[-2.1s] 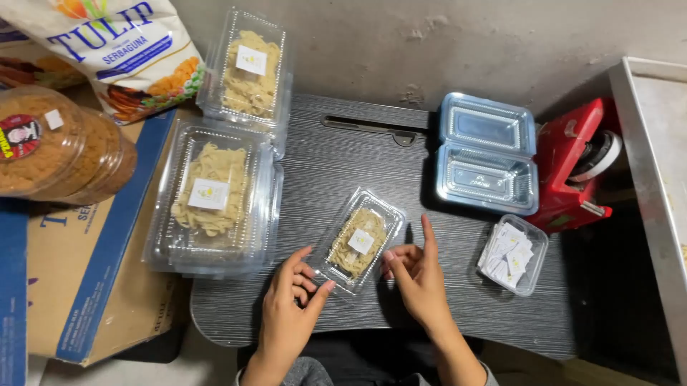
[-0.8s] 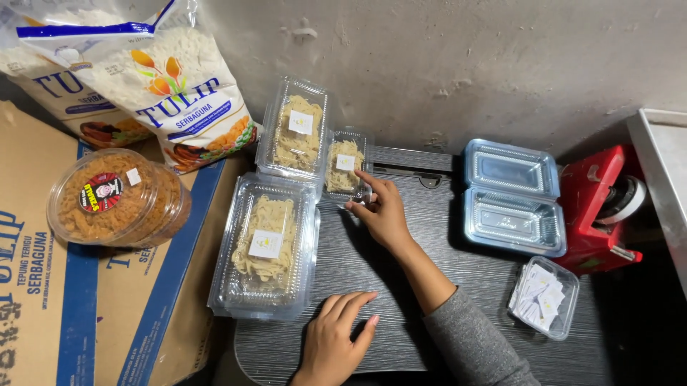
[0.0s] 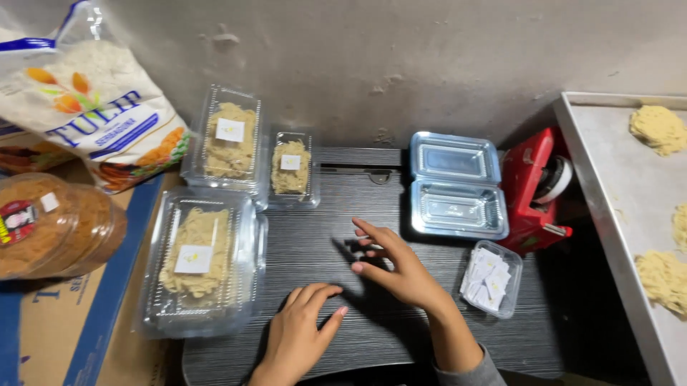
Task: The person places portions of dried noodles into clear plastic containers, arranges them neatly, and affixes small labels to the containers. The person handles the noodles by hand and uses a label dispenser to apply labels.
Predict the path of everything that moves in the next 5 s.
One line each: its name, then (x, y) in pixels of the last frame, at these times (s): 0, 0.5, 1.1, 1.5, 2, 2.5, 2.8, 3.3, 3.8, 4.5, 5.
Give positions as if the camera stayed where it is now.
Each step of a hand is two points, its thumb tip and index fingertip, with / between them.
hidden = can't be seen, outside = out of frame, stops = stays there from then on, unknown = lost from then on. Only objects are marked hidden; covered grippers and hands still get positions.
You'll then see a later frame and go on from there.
empty clear clamshell container: hidden hidden hidden hidden (458, 184) (460, 176) (461, 179) (459, 179) (409, 184) (407, 209) (407, 208)
left hand: (343, 309)/(340, 290) (459, 237)/(458, 224) (459, 229)/(460, 222) (459, 225)/(452, 222) (426, 222)/(425, 222) (436, 216)/(436, 198) (438, 222)/(431, 178) (429, 203)/(434, 181) (379, 210)/(372, 179) (380, 230)/(388, 207) (383, 232)/(394, 212)
right hand: (356, 267)/(355, 220) (480, 243)/(482, 228) (478, 246)/(472, 234) (477, 248)/(471, 235) (474, 246)/(469, 232) (475, 246)/(470, 231) (475, 246)/(470, 231) (476, 247)/(471, 235) (469, 244)/(464, 237) unknown

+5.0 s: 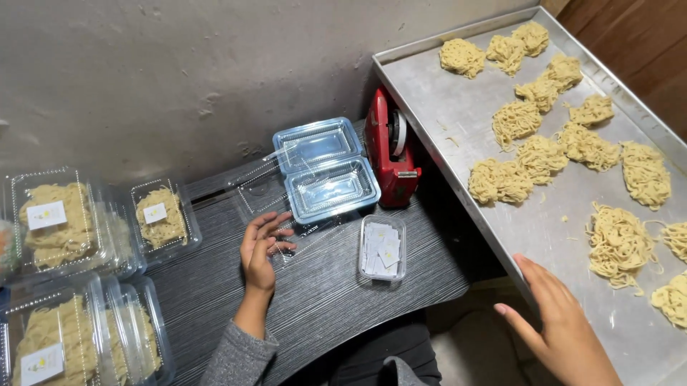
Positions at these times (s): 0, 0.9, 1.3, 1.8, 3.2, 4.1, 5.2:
empty clear clamshell container: (284, 206) (278, 209) (366, 176) (402, 174) (280, 225) (259, 278) (270, 281)
portion of dried yellow noodles: (499, 182) (499, 182) (499, 182) (497, 180) (416, 119) (301, 247) (336, 262)
left hand: (270, 236)/(275, 214) (262, 240)/(262, 212) (328, 210)/(336, 180) (361, 201)/(372, 179) (265, 255)/(266, 231) (236, 271)/(239, 263) (252, 256)/(243, 257)
right hand: (504, 311)/(517, 258) (557, 344)/(544, 285) (522, 228)/(520, 175) (492, 180)/(480, 155) (422, 107)/(425, 111) (308, 234)/(300, 223) (352, 248)/(339, 237)

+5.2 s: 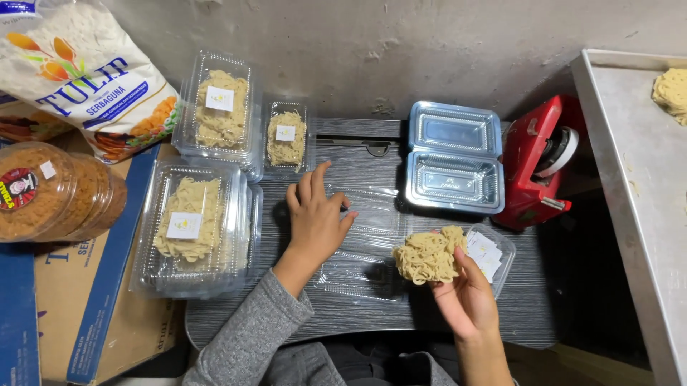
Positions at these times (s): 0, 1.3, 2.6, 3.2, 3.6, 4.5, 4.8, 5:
empty clear clamshell container: (361, 243) (359, 265) (381, 234) (381, 234) (380, 231) (363, 210) (363, 207) (363, 203)
portion of dried yellow noodles: (428, 255) (433, 274) (438, 281) (450, 285) (431, 267) (396, 257) (383, 233) (378, 218)
left hand: (353, 213)/(344, 210) (318, 231)/(308, 198) (431, 160)/(419, 147) (422, 150)/(406, 117) (339, 210)/(329, 176) (315, 219)/(317, 220) (328, 215)/(317, 208) (360, 221)/(355, 204)
right hand: (458, 251)/(443, 233) (461, 270)/(450, 249) (465, 276)/(449, 258) (478, 283)/(461, 261) (457, 265)/(444, 246) (419, 255)/(412, 239) (404, 230)/(401, 214) (398, 210)/(392, 193)

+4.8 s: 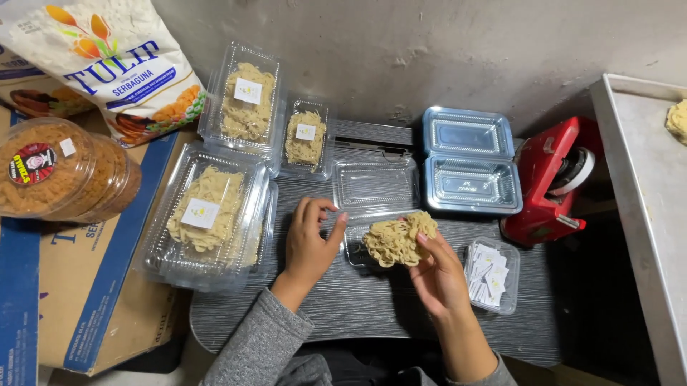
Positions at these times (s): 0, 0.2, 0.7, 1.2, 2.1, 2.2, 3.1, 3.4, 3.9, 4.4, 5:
portion of dried yellow noodles: (398, 239) (395, 224) (392, 225) (397, 221) (392, 231) (392, 232) (397, 231) (400, 228) (397, 230) (396, 229) (395, 238)
left hand: (344, 217)/(333, 209) (378, 225)/(374, 208) (384, 222)/(373, 216) (388, 228)/(377, 218) (391, 224)/(386, 206) (393, 227)/(385, 207) (391, 227)/(381, 204) (390, 226)/(384, 203) (392, 225)/(391, 208) (388, 225)/(389, 207) (384, 228)/(385, 217)
right hand: (420, 238)/(416, 221) (415, 217)/(408, 200) (397, 225)/(402, 202) (396, 235)/(413, 197) (392, 244)/(403, 206) (394, 239)/(401, 206) (405, 229)/(408, 209) (406, 227)/(411, 206) (403, 228)/(404, 211) (406, 224)/(406, 202) (413, 221)/(408, 209)

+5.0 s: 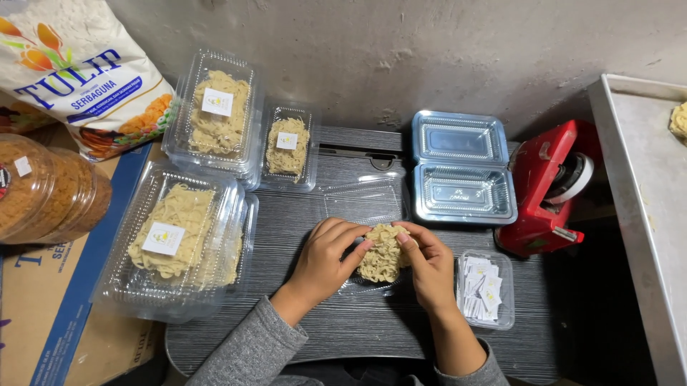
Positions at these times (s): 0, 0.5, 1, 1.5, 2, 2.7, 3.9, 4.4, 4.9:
portion of dried yellow noodles: (382, 253) (386, 241) (382, 251) (385, 235) (379, 238) (381, 225) (377, 251) (381, 257) (378, 262)
left hand: (369, 243)/(371, 231) (373, 252)/(369, 225) (374, 250)/(369, 233) (377, 249)/(364, 226) (373, 247)/(365, 232) (372, 257)/(361, 218) (373, 249)/(367, 232) (379, 254)/(373, 239) (377, 250)/(375, 229)
right hand: (401, 235)/(396, 221) (404, 236)/(404, 217) (386, 249)/(393, 225) (385, 246)/(395, 214) (378, 260)/(396, 217) (377, 259)/(397, 209) (386, 249)/(384, 230) (398, 240)/(389, 247) (384, 246)/(383, 240)

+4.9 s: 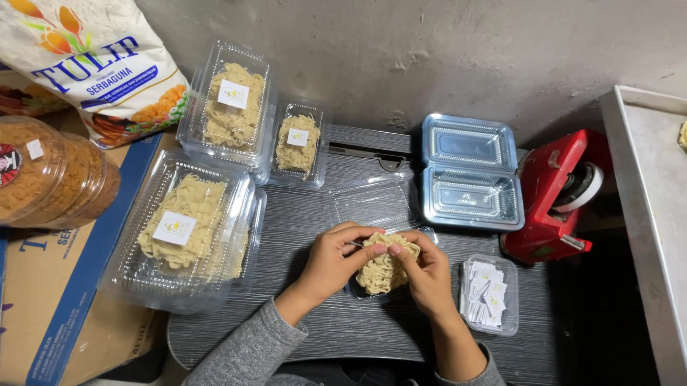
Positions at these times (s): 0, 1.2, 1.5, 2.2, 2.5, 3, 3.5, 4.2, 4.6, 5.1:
left hand: (386, 251)/(383, 230) (370, 243)/(368, 224) (368, 239)/(365, 220) (380, 240)/(377, 226) (375, 235)/(373, 223) (384, 246)/(382, 233) (383, 250)/(386, 231) (384, 246)/(386, 238) (379, 238)/(379, 231) (397, 246)/(388, 235)
right hand: (392, 247)/(391, 241) (382, 266)/(386, 241) (395, 260)/(397, 227) (393, 254)/(404, 224) (403, 247)/(411, 223) (408, 242)/(410, 226) (403, 253)/(413, 217) (393, 247)/(400, 225) (394, 250)/(387, 242) (410, 247)/(397, 247)

